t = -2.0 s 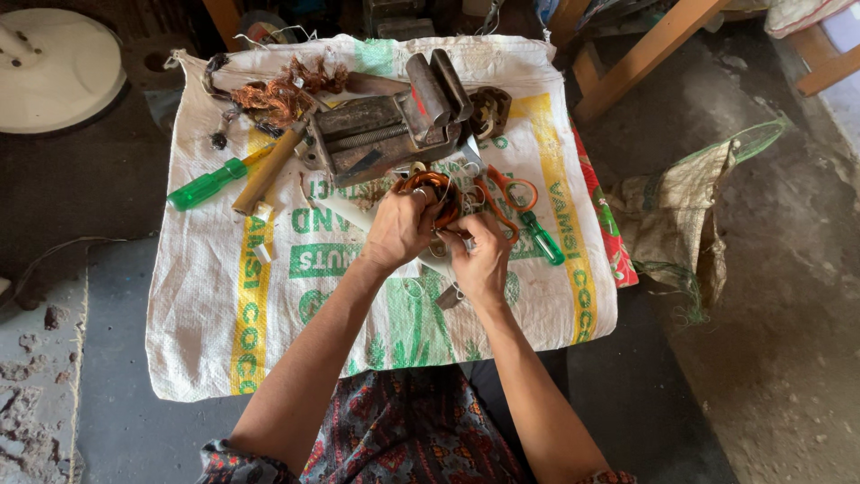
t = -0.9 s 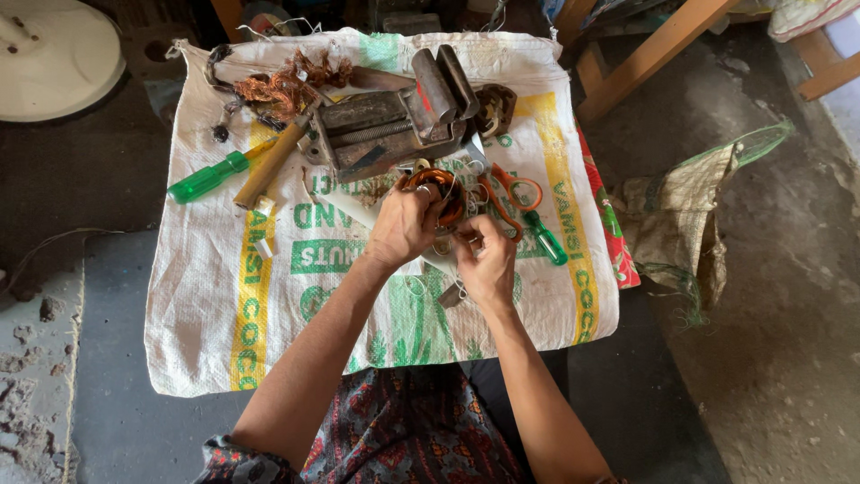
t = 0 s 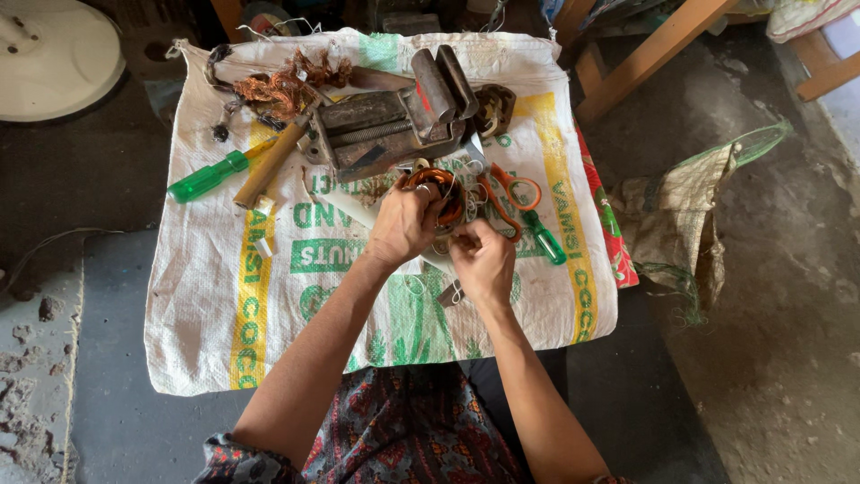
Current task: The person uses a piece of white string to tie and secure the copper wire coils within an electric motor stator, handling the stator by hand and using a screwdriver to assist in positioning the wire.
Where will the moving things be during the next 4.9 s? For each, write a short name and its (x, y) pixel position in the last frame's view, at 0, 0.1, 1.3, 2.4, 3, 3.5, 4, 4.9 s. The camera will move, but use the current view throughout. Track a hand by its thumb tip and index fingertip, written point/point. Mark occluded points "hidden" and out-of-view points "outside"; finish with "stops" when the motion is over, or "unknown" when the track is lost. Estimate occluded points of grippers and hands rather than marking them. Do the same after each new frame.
white string: (454, 235) (452, 237) (444, 192) stops
right hand: (455, 242)/(456, 234) (454, 241)/(455, 234) (448, 233)/(455, 205) (463, 238)/(454, 224) (455, 228)/(460, 222) (458, 216)/(456, 221) (453, 208)/(450, 205) (460, 196)/(445, 171)

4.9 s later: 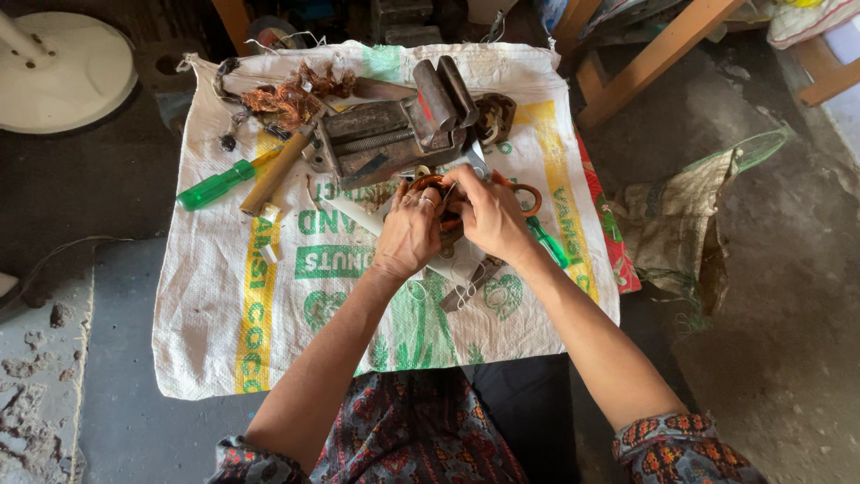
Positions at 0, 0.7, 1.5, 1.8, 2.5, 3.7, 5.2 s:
white string: (447, 195) (448, 196) (452, 184) (472, 158) (479, 191) (572, 153) (538, 164)
right hand: (464, 201)/(449, 176) (467, 187)/(453, 181) (460, 169)/(475, 164) (494, 123)/(503, 127) (524, 170)/(523, 157) (697, 98)/(700, 114) (612, 119)/(608, 136)

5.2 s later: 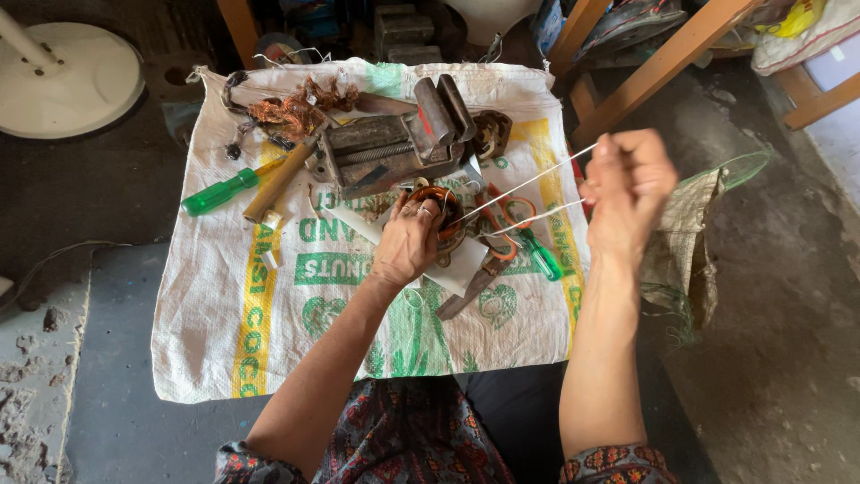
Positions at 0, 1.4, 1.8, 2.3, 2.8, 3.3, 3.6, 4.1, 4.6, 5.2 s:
white string: (535, 179) (503, 188) (467, 214) (460, 233) (466, 213) (475, 234) (478, 268) (469, 238) (467, 188) (470, 185)
right hand: (605, 138)/(602, 154) (550, 157)/(548, 161) (497, 188)/(517, 182) (458, 253)/(461, 254) (480, 220)/(487, 194) (496, 243)/(496, 238) (507, 281)/(507, 274) (463, 198)/(445, 191) (493, 176)/(486, 175) (499, 164)/(502, 138)

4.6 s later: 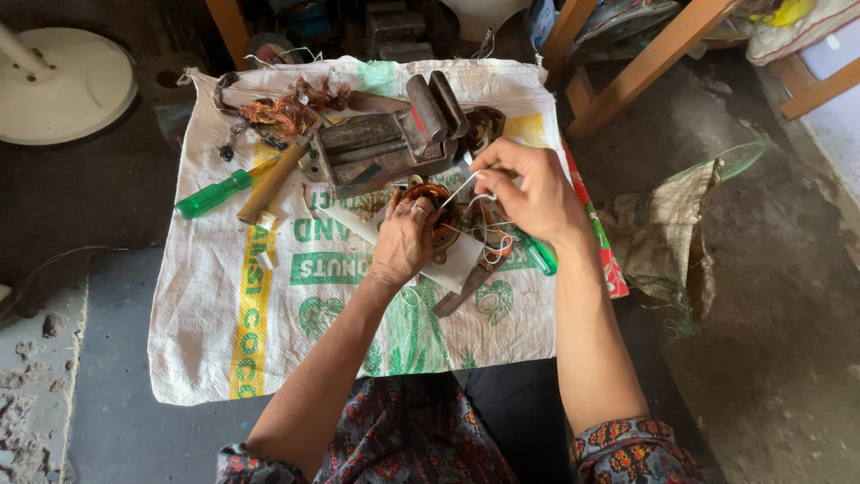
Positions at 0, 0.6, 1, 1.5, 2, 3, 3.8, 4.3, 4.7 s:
white string: (462, 187) (466, 184) (462, 229) (466, 261) (487, 257) (492, 229) (447, 259) (440, 286) (453, 225)
right hand: (488, 175)/(480, 174) (494, 162)/(496, 137) (457, 249)/(464, 238) (478, 294)/(489, 290) (502, 249)/(511, 227) (510, 246)/(520, 225) (445, 273)/(456, 284) (455, 294)/(467, 290) (464, 234)/(468, 226)

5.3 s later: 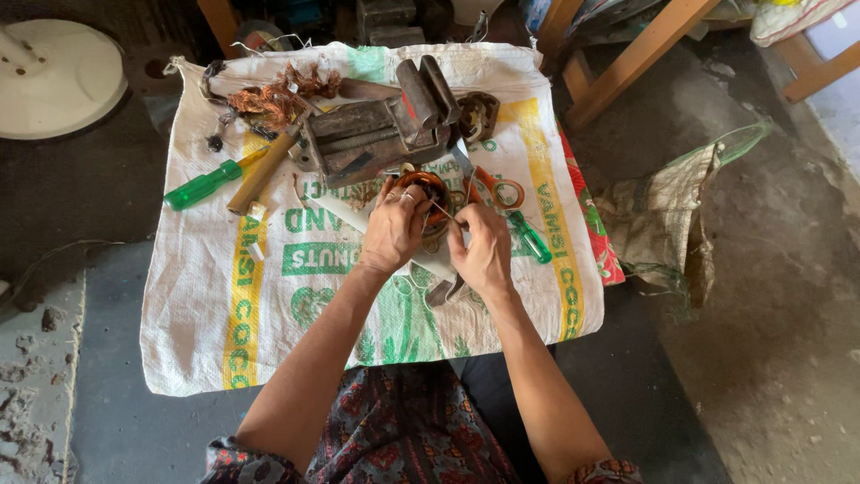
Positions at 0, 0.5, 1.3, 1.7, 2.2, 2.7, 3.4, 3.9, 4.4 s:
right hand: (455, 222)/(460, 221) (458, 224)/(461, 216) (462, 225)/(460, 208) (449, 229)/(457, 210) (450, 228)/(460, 213) (454, 226)/(459, 215) (462, 212)/(459, 200) (454, 193)/(453, 185) (466, 200)/(468, 192)

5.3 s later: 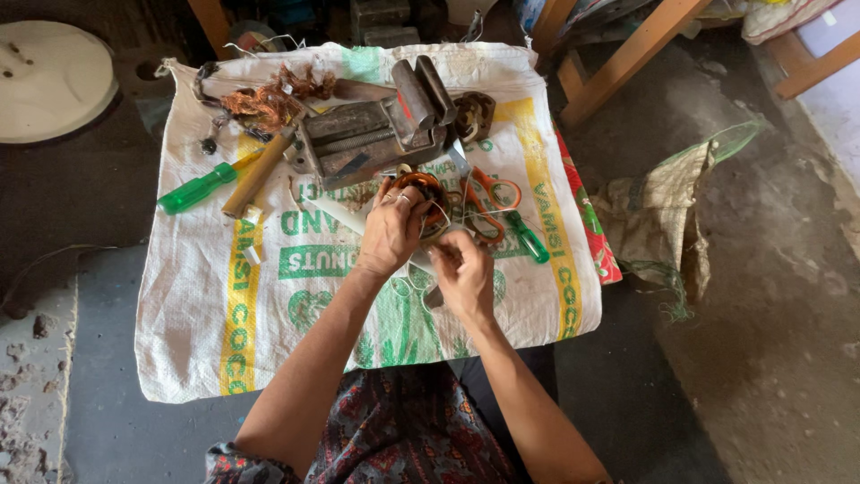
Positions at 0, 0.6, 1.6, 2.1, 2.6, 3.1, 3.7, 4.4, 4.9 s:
left hand: (420, 202)/(421, 205) (423, 207)/(420, 205) (427, 212)/(427, 204) (421, 210)/(424, 212) (424, 212)/(425, 200) (423, 213)/(426, 207) (427, 216)/(431, 212) (428, 247)/(427, 220) (430, 227)/(434, 217)
right hand: (435, 252)/(439, 250) (437, 254)/(439, 259) (455, 220)/(447, 236) (457, 223)/(455, 228) (433, 233)/(436, 234) (432, 240)/(440, 241) (430, 246)/(442, 250) (440, 238)/(441, 229) (449, 233)/(462, 257)

